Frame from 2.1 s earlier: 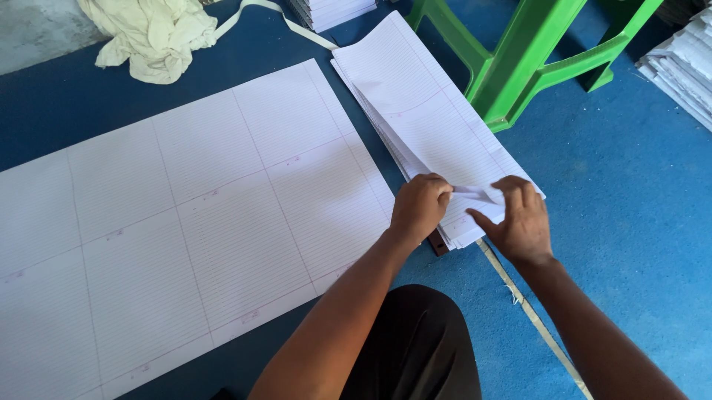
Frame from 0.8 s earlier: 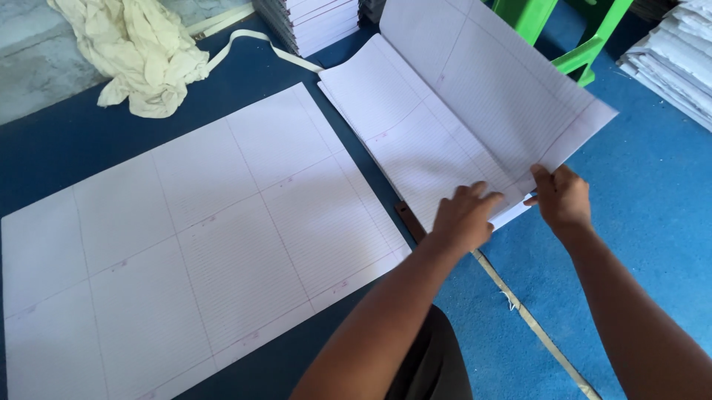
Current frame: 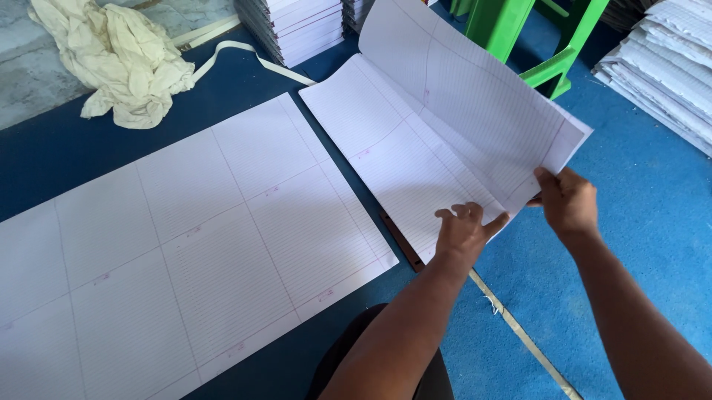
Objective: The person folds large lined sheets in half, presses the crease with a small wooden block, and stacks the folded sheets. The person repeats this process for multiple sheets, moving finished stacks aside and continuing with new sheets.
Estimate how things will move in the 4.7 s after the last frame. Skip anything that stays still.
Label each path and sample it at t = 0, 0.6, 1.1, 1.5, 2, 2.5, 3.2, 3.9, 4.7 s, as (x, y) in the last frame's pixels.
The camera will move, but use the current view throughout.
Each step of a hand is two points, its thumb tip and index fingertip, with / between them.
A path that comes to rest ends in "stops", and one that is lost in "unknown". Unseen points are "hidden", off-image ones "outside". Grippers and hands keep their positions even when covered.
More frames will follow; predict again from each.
folded lined paper sheet: (462, 111) (495, 105) (527, 107) (514, 124) (522, 114) (528, 96) (504, 58) (430, 124) (416, 155)
left hand: (470, 259)/(506, 211) (461, 258)/(480, 218) (510, 239)/(484, 229) (485, 177)/(500, 210) (477, 164)/(480, 170) (386, 72)/(405, 82) outside (377, 25)/(373, 22) (355, 175)/(343, 172)
right hand: (541, 170)/(535, 174) (610, 119)/(608, 122) (659, 94)/(658, 104) (658, 77)/(651, 70) outside/(704, 34) outside outside (569, 168)/(562, 142) (510, 211)/(497, 193)

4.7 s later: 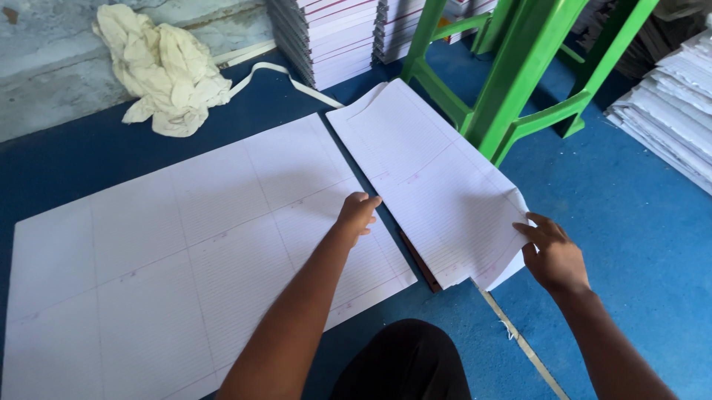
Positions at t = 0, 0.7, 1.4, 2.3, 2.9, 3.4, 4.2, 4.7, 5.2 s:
bunch of large lined sheets: (191, 250) (191, 250) (184, 247) (188, 248) (183, 252) (181, 254) stops
left hand: (379, 199)/(366, 196) (248, 255)/(253, 257) (51, 359)/(47, 362) (30, 378)/(22, 392) (25, 378)/(11, 397) (23, 379)/(5, 391) (28, 376)/outside (234, 278)/(224, 265) (362, 240)/(370, 240)
right hand: (530, 242)/(518, 225) (521, 238)/(519, 205) (385, 214)/(402, 210) (382, 216)/(402, 210) (380, 214)/(401, 210) (375, 220)/(397, 221) (383, 223)/(392, 222) (416, 263)/(423, 275) (404, 288)/(417, 292)

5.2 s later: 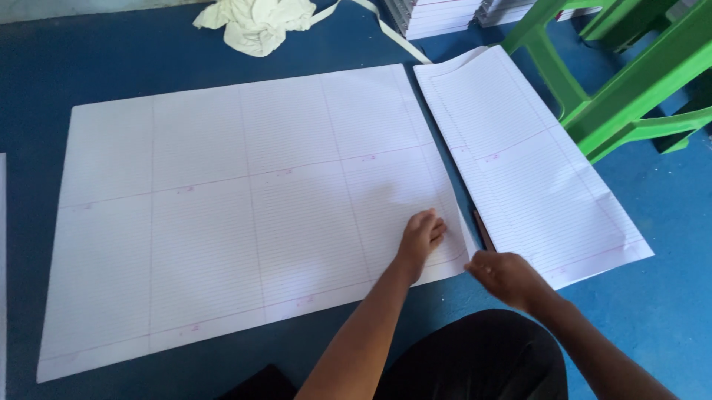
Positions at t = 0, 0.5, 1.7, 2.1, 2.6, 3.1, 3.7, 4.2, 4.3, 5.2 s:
left hand: (434, 210)/(434, 212) (423, 209)/(426, 211) (421, 206)/(429, 211) (417, 202)/(426, 205) (383, 181)/(397, 183) (374, 172)/(387, 174) (390, 157)/(389, 164) (427, 176)/(394, 161) (426, 176)/(394, 160) (419, 177)/(396, 157)
right hand: (468, 269)/(478, 275) (474, 257)/(489, 243) (464, 255)/(477, 269) (477, 257)/(483, 278) (463, 281)/(472, 281) stops

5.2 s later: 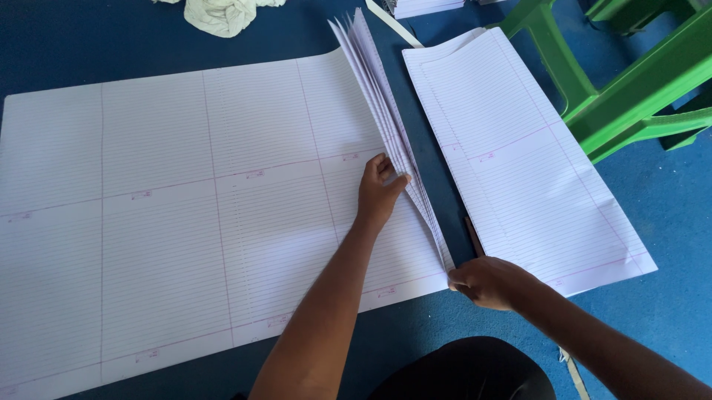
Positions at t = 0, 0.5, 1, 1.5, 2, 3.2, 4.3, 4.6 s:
left hand: (409, 176)/(384, 151) (410, 178)/(404, 165) (417, 177)/(403, 165) (415, 177)/(405, 164) (418, 176)/(403, 165) (405, 156)/(362, 147) (290, 273)/(291, 274) (188, 283)/(184, 274)
right hand: (454, 288)/(457, 290) (452, 287)/(455, 289) (453, 287)/(455, 289) (454, 286)/(456, 288) (453, 286)/(455, 288) (432, 222)/(444, 205) (450, 195)/(451, 173) (451, 193)/(453, 170)

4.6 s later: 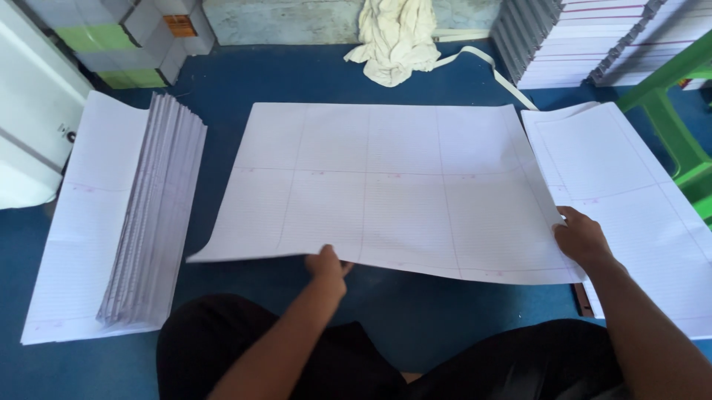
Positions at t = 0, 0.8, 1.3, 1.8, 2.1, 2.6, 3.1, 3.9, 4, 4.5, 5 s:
bunch of large lined sheets: (367, 178) (367, 175) (368, 176) (364, 176) (363, 172) (363, 172) (362, 170) (372, 65) (371, 52) (368, 1) (371, 35)
left hand: (332, 247)/(327, 242) (210, 234)/(206, 241) (215, 214)/(209, 214) (219, 200)/(207, 196) (222, 194)/(215, 193) (243, 151)/(224, 156) (248, 145)/(235, 147) (236, 53)/(248, 65) (231, 51)/(242, 59) (232, 80)/(234, 75) (251, 106)/(247, 107)
right hand: (556, 227)/(559, 211) (548, 227)/(557, 221) (532, 201)/(552, 200) (524, 179)/(543, 181) (525, 174)/(542, 171) (508, 150)/(528, 164) (505, 138)/(515, 145) (558, 39)/(554, 53) (563, 32)/(557, 45) (571, 55)/(561, 64) (559, 89)/(568, 83)

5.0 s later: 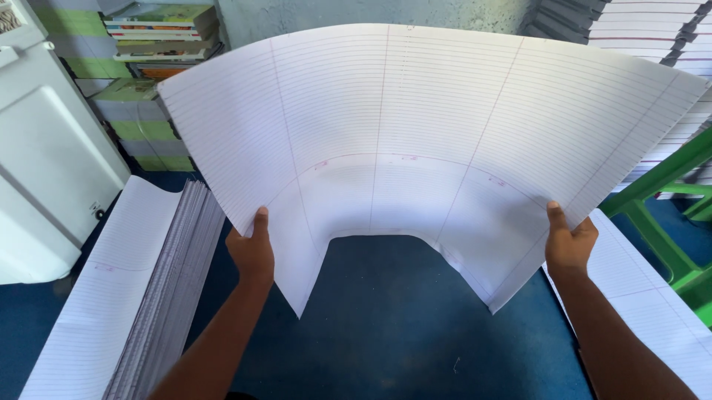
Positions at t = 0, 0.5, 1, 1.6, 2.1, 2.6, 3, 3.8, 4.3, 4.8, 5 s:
bunch of large lined sheets: (378, 152) (376, 148) (373, 142) (381, 197) (379, 259) (381, 273) (382, 278) (384, 279) (385, 276) (402, 269) (421, 268)
left hand: (264, 210)/(259, 209) (258, 217)/(252, 217) (251, 192)/(250, 197) (252, 166)/(242, 172) (259, 227)/(247, 230) (261, 253)/(250, 254) (248, 267)/(239, 264) (235, 292)/(231, 295) (234, 296)/(227, 300) (256, 287)/(248, 291) (279, 287)/(274, 292)
right hand: (552, 204)/(559, 198) (542, 207)/(550, 206) (540, 183)/(539, 192) (568, 174)/(576, 178) (544, 244)/(555, 249) (541, 267)/(554, 268) (557, 286)/(567, 278) (576, 307)/(583, 314) (586, 311)/(580, 300) (568, 255)/(576, 264) (562, 240)/(568, 252)

